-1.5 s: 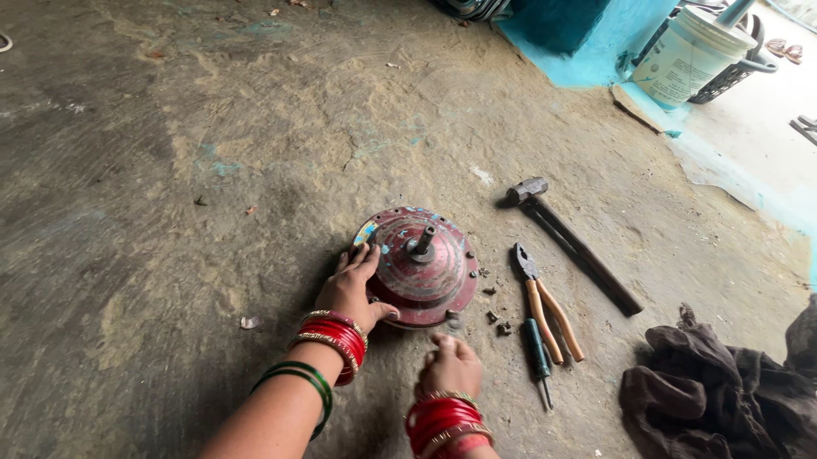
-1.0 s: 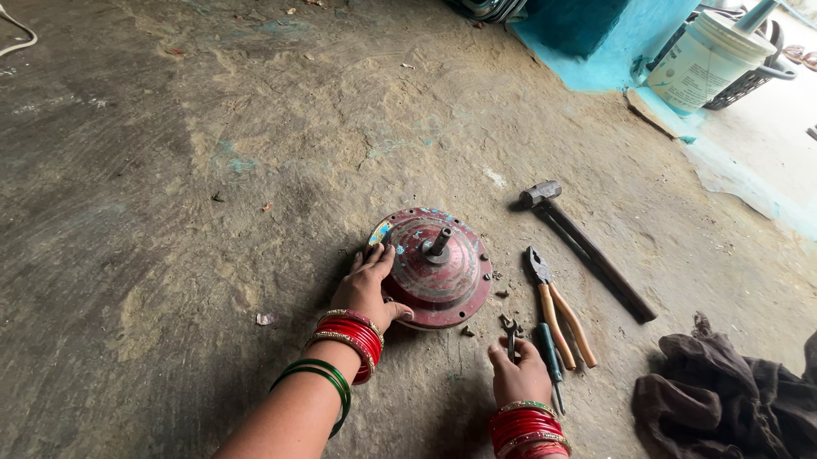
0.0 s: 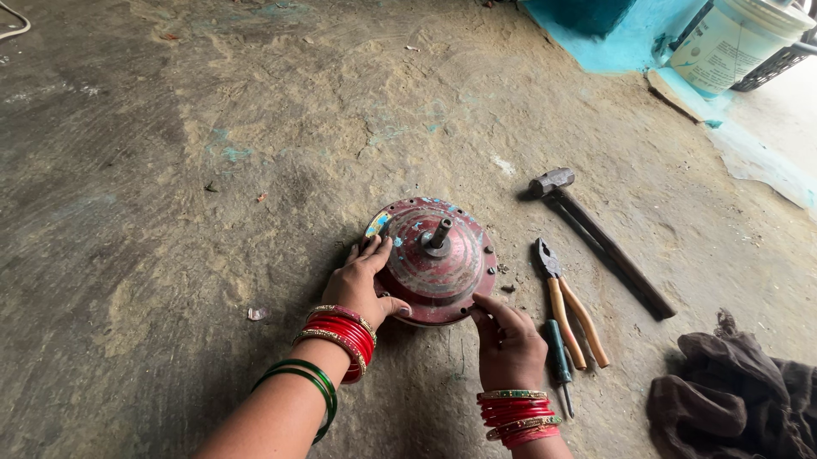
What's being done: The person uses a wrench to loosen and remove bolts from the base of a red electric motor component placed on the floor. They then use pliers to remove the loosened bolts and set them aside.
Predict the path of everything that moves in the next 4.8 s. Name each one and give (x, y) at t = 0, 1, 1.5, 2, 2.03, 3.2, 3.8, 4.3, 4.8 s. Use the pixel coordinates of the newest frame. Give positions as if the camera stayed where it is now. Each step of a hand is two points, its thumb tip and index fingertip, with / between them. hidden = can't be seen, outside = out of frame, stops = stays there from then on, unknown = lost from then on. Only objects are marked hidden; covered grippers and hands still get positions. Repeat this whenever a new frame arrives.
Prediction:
left hand: (407, 310)/(387, 236) (407, 309)/(387, 235) (406, 308)/(388, 234) (407, 310)/(387, 234) (407, 309)/(387, 234) (431, 315)/(385, 230) stops
right hand: (474, 315)/(478, 298) (464, 313)/(465, 303) (464, 313)/(475, 313) (470, 315)/(473, 301) (468, 314)/(470, 302) (465, 310)/(472, 299) (458, 310)/(471, 312) (465, 309)/(474, 317) (463, 314)/(476, 319)

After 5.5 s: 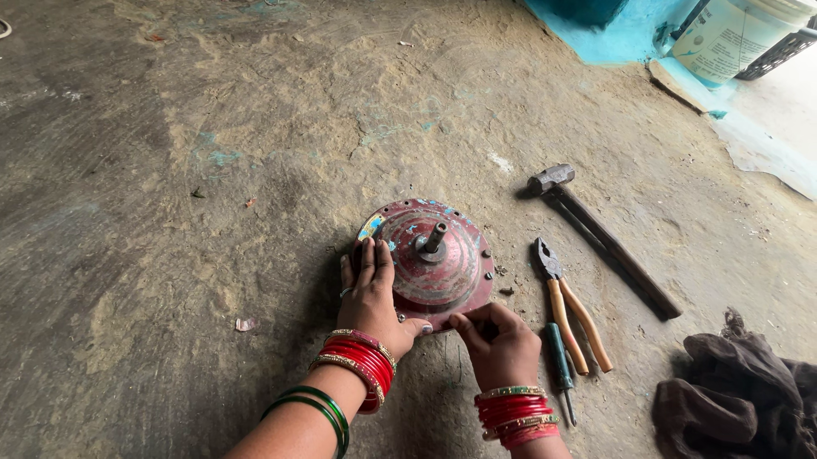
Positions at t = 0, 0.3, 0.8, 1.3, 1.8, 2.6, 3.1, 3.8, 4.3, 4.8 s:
orange-handled pliers: (560, 293) (560, 293) (561, 301) (576, 322) (562, 316) (486, 379) (478, 388) (464, 391) (457, 393) (561, 336)
green-handled screwdriver: (560, 365) (560, 365) (560, 365) (536, 369) (522, 380) stops
left hand: (428, 326)/(379, 237) (428, 328)/(380, 237) (426, 329)/(379, 242) (431, 357)/(395, 249) (402, 328)/(414, 255) (415, 341)/(413, 254) (407, 336)/(412, 257) (401, 328)/(414, 256) (390, 317)/(418, 252) (430, 342)/(416, 250)
right hand: (455, 317)/(468, 322) (524, 314)/(536, 307) (551, 326)/(580, 325) (587, 327)/(561, 331) (581, 337)/(541, 314) (487, 434)/(492, 370) (487, 443)/(487, 379) (452, 429)/(470, 397) (449, 432)/(457, 399) (539, 355)/(574, 339)

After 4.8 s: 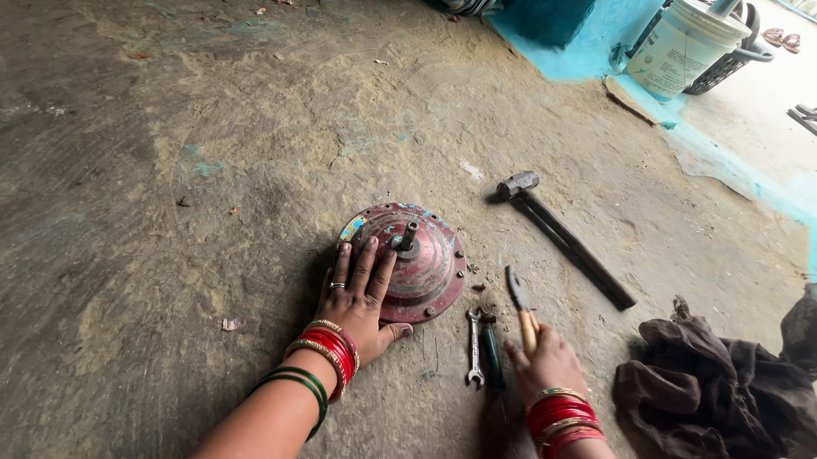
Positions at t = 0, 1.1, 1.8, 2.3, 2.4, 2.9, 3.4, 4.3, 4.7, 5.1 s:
orange-handled pliers: (526, 321) (508, 309) stops
right hand: (508, 341)/(539, 326) (431, 314)/(432, 304) (427, 308)/(441, 307) (423, 308)/(444, 319) (424, 309)/(444, 310) (432, 308)/(439, 302) (430, 308)/(443, 312) (464, 317)/(480, 326) (465, 361)/(482, 353) (467, 371)/(479, 362)

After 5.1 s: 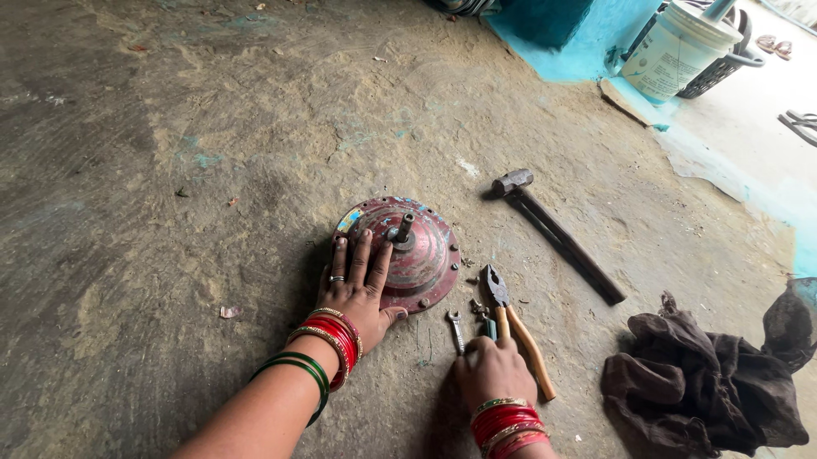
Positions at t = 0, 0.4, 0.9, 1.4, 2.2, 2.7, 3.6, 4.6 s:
small silver wrench: (460, 343) (473, 327) (475, 338) (462, 330) (447, 314) (449, 315) (446, 313) (443, 341)
small hex bolt: (424, 302) (424, 302) (424, 302) (424, 302) (427, 298) (426, 297) (420, 287) (401, 265)
right hand: (461, 359)/(473, 352) (474, 337)/(487, 332) (482, 340)/(477, 344) (465, 335)/(471, 334) (447, 317)/(447, 323) (450, 318)/(455, 321) (444, 313)/(446, 319) (439, 311)/(443, 298)

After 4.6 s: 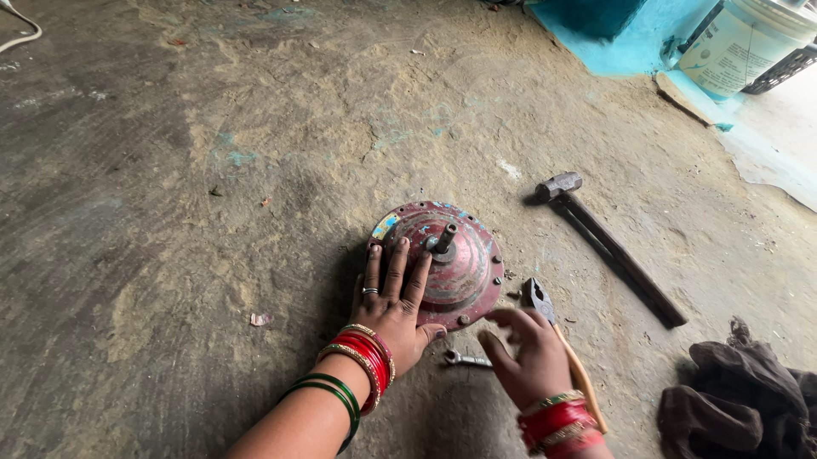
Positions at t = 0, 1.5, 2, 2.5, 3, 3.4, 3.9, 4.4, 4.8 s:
small dark hex bolt: hidden (533, 308) (531, 309) (521, 315) (505, 320) (500, 309) (491, 299) (486, 298) (479, 302)
left hand: (439, 332)/(423, 251) (378, 297)/(397, 231) (457, 349)/(469, 289) (393, 330)/(428, 309) (370, 285)/(384, 241) (432, 344)/(420, 234) stops
right hand: (479, 335)/(482, 320) (545, 310)/(538, 305) (543, 309)/(534, 307) (525, 320)/(525, 311) (511, 325)/(512, 317) (509, 312)/(504, 308) (500, 305)/(498, 295) (493, 301)/(493, 291) (486, 299)/(485, 291)

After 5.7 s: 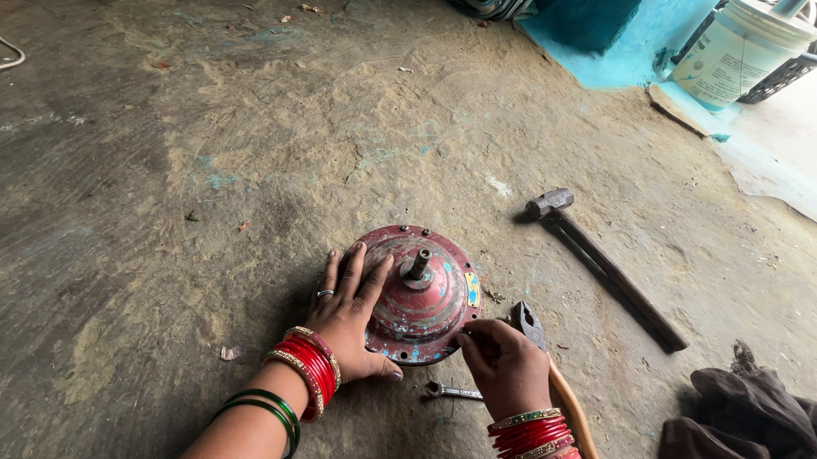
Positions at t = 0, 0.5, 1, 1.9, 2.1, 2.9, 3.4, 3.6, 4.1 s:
left hand: (395, 379)/(390, 254) (395, 379)/(391, 255) (395, 378)/(391, 253) (395, 377)/(391, 254) (394, 379)/(391, 254) (416, 367)/(385, 262) (405, 348)/(390, 262) stops
right hand: (461, 340)/(469, 333) (472, 347)/(464, 317) (457, 341)/(467, 327) (460, 340)/(465, 327) (471, 351)/(485, 331) (478, 430)/(484, 413) (467, 347)/(460, 325) (460, 337)/(458, 329) (452, 341)/(472, 340)

